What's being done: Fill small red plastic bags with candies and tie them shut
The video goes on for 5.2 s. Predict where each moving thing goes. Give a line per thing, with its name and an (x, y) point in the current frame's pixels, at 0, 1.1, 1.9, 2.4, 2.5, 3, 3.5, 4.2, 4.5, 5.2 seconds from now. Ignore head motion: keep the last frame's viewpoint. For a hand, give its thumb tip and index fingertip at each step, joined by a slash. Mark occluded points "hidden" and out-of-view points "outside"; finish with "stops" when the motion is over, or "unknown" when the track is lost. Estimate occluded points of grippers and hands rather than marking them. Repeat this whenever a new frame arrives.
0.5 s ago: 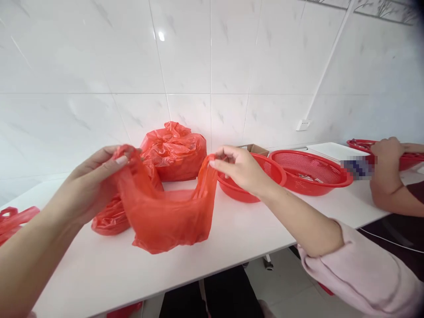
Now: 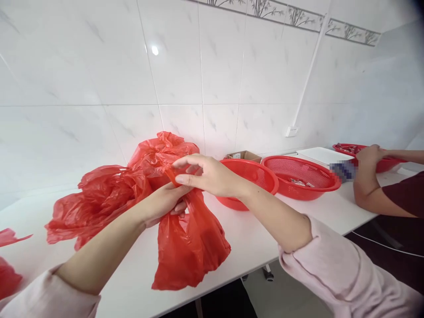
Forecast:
small red plastic bag: (189, 243) (187, 244) (203, 246) (200, 255) (203, 249) (202, 249) (203, 250) (205, 246) (212, 248) (203, 236)
left hand: (198, 182)/(194, 197) (190, 204)/(203, 194) (192, 228)/(199, 224) (190, 249)/(197, 244) (188, 251)/(195, 246) (199, 244)/(205, 239) (201, 241)/(206, 241) (177, 239)/(183, 252) (214, 227)/(216, 229) (207, 223)/(207, 223)
right hand: (176, 180)/(172, 172) (200, 202)/(197, 206) (216, 217)/(214, 215) (211, 223)/(209, 224) (217, 220)/(214, 220) (211, 234)/(207, 229) (212, 233)/(209, 232) (225, 210)/(227, 214) (203, 214)/(197, 209) (217, 223)/(214, 216)

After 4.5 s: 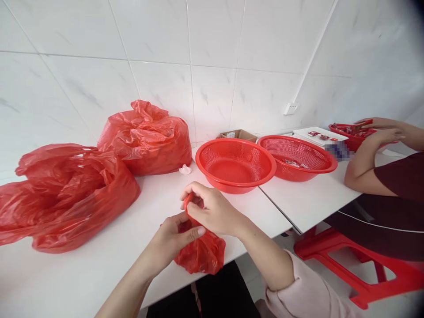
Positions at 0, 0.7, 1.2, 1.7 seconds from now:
small red plastic bag: (201, 247) (192, 230) (195, 247) (196, 249)
left hand: (204, 222)/(206, 221) (196, 217)/(196, 215) (189, 217)/(193, 208) (195, 219)/(200, 217)
right hand: (190, 206)/(182, 201) (207, 215)/(204, 207) (196, 222)/(197, 213) (199, 220)/(201, 227)

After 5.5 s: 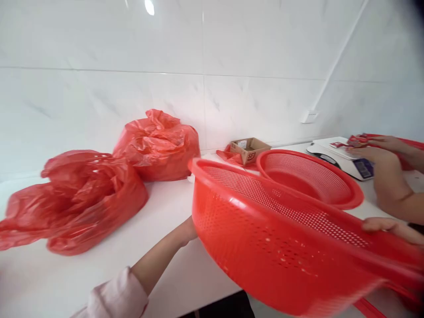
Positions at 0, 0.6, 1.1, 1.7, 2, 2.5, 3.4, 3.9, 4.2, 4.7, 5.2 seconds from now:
small red plastic bag: hidden hidden (24, 131) (163, 231) (146, 253) (172, 275) (153, 284) (154, 297) outside (159, 302) (166, 297)
crumpled red plastic bag: hidden hidden (72, 146) (176, 259) (217, 283) (152, 246) (72, 200) hidden hidden hidden hidden

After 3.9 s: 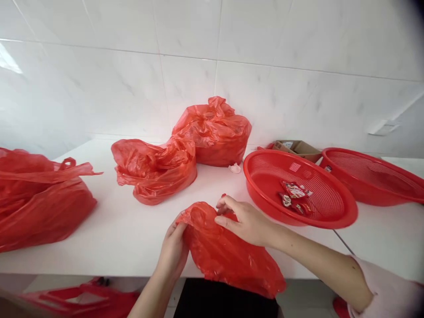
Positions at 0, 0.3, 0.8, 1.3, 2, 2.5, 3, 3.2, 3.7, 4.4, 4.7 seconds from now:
small red plastic bag: (229, 250) (230, 265) (241, 254) (246, 252) (230, 253) (217, 244) (220, 245) (238, 229) (236, 241) (242, 230) (256, 239)
left hand: (191, 215)/(195, 213) (201, 212)/(199, 214) (216, 209)/(208, 214) (223, 213)/(211, 214) (181, 185)/(179, 184) unknown
right hand: (217, 220)/(215, 213) (238, 248)/(240, 243) (248, 231)/(243, 220) (246, 230)/(242, 220) (255, 250)/(263, 271) (263, 244)/(254, 208) (261, 257)/(248, 220) (257, 255)/(254, 236) (252, 247)/(234, 240) (269, 245)/(249, 225) (298, 202)/(286, 190)

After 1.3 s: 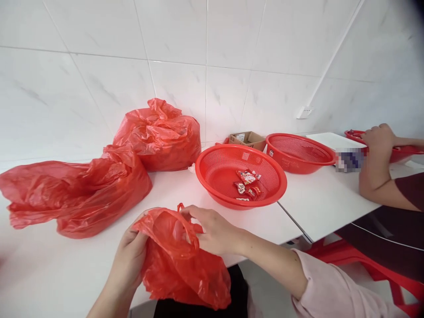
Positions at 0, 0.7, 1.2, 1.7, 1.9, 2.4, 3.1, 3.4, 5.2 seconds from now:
small red plastic bag: (182, 259) (168, 266) (165, 258) (171, 257) (189, 233) (187, 246) (192, 233) (200, 239) hidden
left hand: (159, 225)/(151, 228) (109, 207)/(112, 205) unknown
right hand: (187, 234)/(182, 225) (196, 252)/(209, 268) (213, 240)/(204, 207) (214, 253)/(201, 219) (206, 254)/(207, 234) (200, 248)/(184, 246) (214, 240)/(198, 225) (236, 191)/(228, 182) (245, 204)/(242, 198)

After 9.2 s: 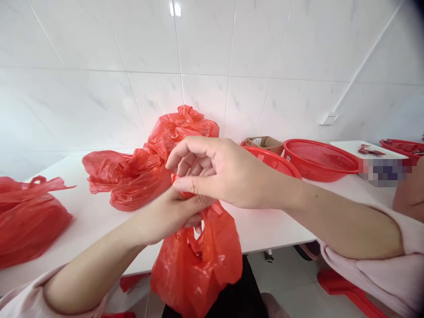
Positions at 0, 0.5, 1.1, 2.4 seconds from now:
small red plastic bag: (197, 258) (182, 204) (190, 210) (205, 214)
left hand: (216, 190)/(205, 203) (184, 146)/(187, 163) (195, 154)/(205, 172) (183, 192)/(195, 195)
right hand: (181, 179)/(176, 171) (200, 214)/(198, 204) (212, 178)/(214, 180) (228, 180)/(227, 184)

